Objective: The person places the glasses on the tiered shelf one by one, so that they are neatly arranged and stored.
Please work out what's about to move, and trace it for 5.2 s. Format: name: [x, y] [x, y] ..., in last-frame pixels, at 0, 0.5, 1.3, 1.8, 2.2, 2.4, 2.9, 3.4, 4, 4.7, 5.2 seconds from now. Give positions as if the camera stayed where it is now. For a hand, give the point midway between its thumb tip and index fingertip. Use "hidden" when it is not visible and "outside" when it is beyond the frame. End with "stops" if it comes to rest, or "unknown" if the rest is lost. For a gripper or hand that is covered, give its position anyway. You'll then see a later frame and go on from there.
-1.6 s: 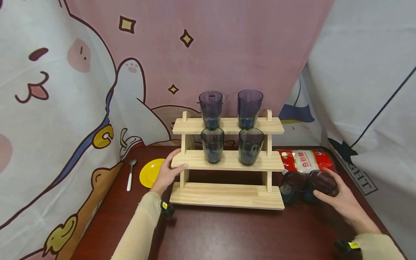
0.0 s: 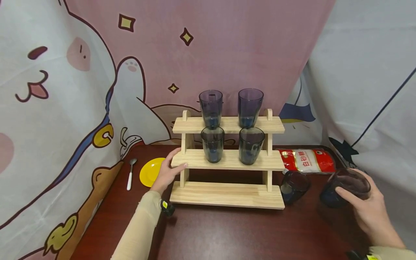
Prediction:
dark tinted glass: [345, 187] [356, 187] [296, 185] [258, 183] [233, 187] [228, 187] [220, 186] [215, 184] stops
right hand: [349, 179] [356, 174] [293, 175] [256, 177] [231, 184] [227, 184] [218, 182] [213, 181] [211, 181] [232, 186] [270, 175]

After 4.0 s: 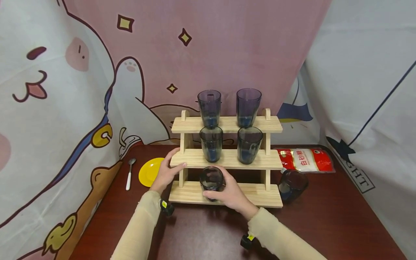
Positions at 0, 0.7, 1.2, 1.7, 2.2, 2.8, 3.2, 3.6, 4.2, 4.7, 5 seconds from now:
dark tinted glass: [292, 185] [292, 185] [292, 185] [292, 185] [292, 185] [293, 185] [293, 184] [295, 185] [307, 183] [298, 181] [278, 183]
right hand: [210, 180] [231, 185] [268, 174] [302, 166] [304, 173] [296, 178] [294, 179] [294, 179] [307, 176] [296, 176] [278, 176]

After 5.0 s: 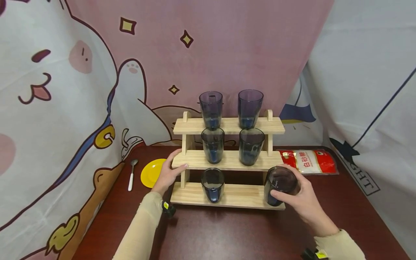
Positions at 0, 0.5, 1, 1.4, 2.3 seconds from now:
dark tinted glass: [280, 185] [262, 187] [259, 188] [255, 187] [253, 187]
right hand: [280, 178] [262, 180] [258, 181] [255, 181] [262, 181]

